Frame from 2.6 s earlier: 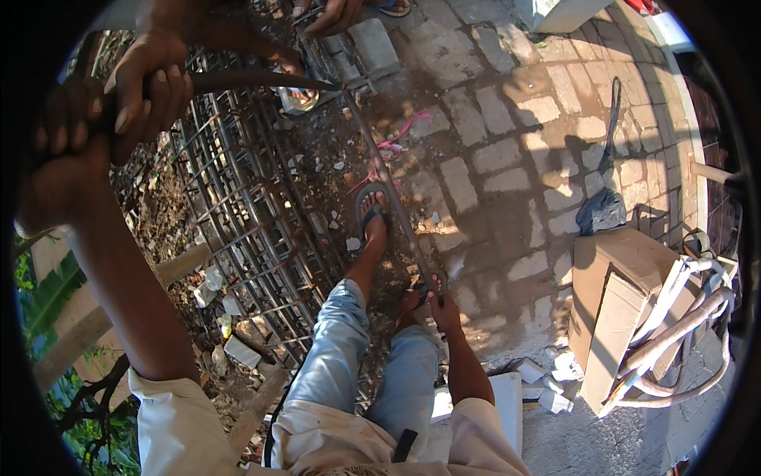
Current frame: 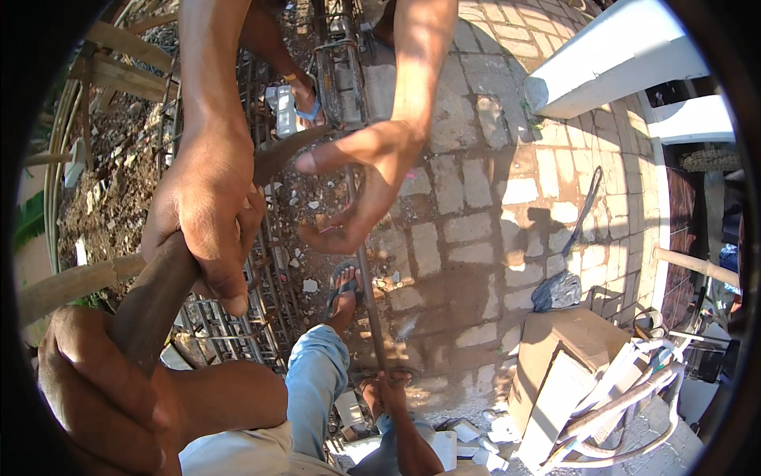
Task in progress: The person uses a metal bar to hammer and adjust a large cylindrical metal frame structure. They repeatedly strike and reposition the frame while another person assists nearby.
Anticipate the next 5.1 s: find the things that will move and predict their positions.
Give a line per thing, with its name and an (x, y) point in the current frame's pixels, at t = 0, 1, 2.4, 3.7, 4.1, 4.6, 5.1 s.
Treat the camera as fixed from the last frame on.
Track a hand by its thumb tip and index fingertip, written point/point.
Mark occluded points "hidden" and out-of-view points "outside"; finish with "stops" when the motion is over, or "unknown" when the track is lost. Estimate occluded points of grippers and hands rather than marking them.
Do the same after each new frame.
hollow metal pipe: hidden (109, 242) hidden (70, 219) (74, 140) (121, 264) (71, 100)
steel rebar bending bar: (366, 280) (405, 331) outside outside outside outside outside
right hand: (381, 373)/(380, 391) (414, 444)/(431, 439) unknown

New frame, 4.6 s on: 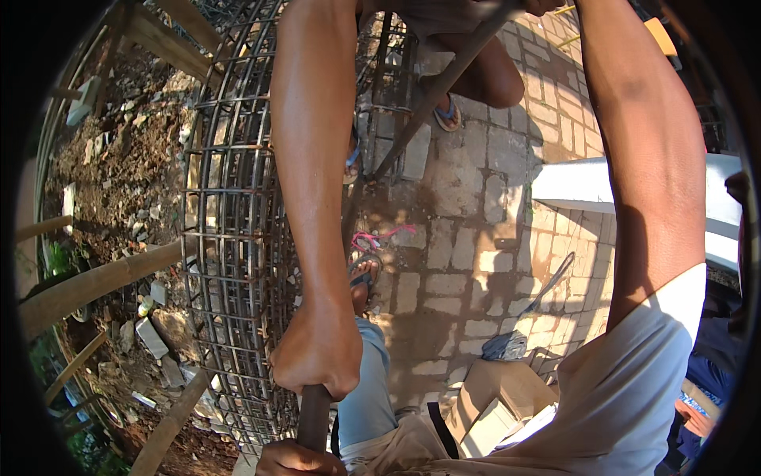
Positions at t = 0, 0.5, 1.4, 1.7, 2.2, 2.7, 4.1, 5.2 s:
hollow metal pipe: (315, 411) (357, 404) (351, 379) (300, 340) (345, 235) (344, 226) (177, 204) (270, 321)
steel rebar bending bar: (438, 90) (464, 101) (564, 82) (646, 167) (570, 276) (624, 341) (514, 363) (422, 380)
left hand: outside outside (322, 452)/(345, 425) (218, 400)/(262, 399) (235, 230)/(291, 261) (271, 222)/(310, 262) (193, 163)/(203, 203) (317, 298)/(303, 304)

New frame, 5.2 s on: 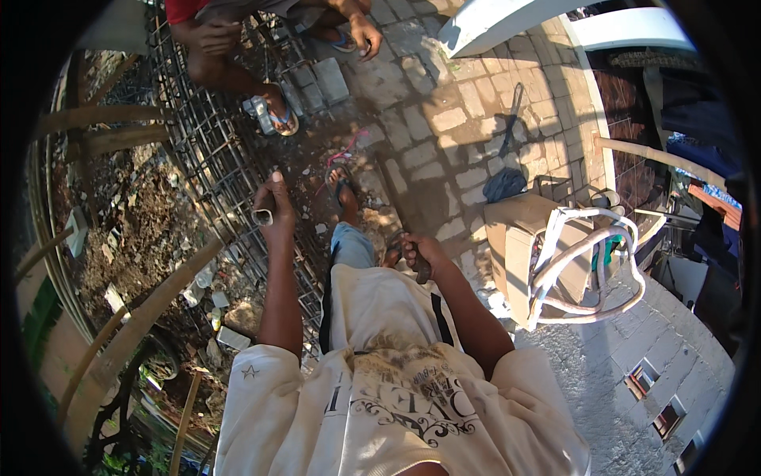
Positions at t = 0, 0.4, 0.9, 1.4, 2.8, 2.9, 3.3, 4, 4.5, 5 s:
hollow metal pipe: (269, 200) (302, 81) (348, 53) (342, 63) (377, 77) (378, 69) (388, 63) (423, 122) (415, 140) (424, 152)
steel rebar bending bar: (395, 208) (401, 221) (383, 205) (386, 213) (392, 222) (390, 220) (389, 220) (385, 215) (376, 204) (365, 198)
left hand: (282, 172)/(283, 185) (289, 38)/(290, 55) outside outside/(357, 4) (394, 8)/(377, 12) outside/(381, 7) outside/(391, 6) (441, 79)/(429, 96) (424, 102)/(420, 120) (436, 122)/(415, 136)
right hand: (405, 235)/(411, 243) (404, 264)/(405, 267) (381, 248)/(381, 253) (379, 257)/(389, 255) (413, 294)/(415, 294) (408, 297)/(410, 297) (406, 303)/(410, 304) (406, 271)/(411, 272) (403, 267)/(409, 269) (389, 257)/(393, 257)

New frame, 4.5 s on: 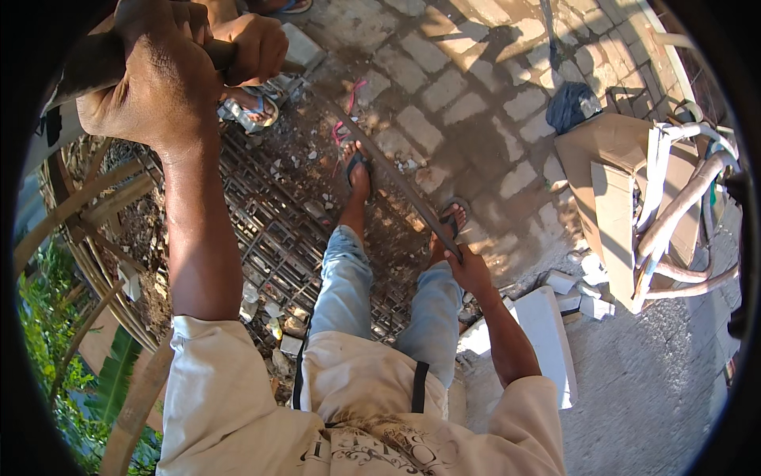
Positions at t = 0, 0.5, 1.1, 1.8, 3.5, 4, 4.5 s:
hollow metal pipe: (221, 55) (194, 71) (135, 169) (208, 105) (180, 177) (198, 150) (217, 125)
steel rebar bending bar: (390, 173) (386, 166) (377, 160) (383, 148) (413, 232) (393, 234) (294, 247)
left hand: (147, 3)/(166, 27) (116, 23)/(148, 64) unknown
right hand: (448, 253)/(459, 253) (435, 237)/(443, 234) (433, 250)/(441, 251) (447, 251)/(448, 255) unknown

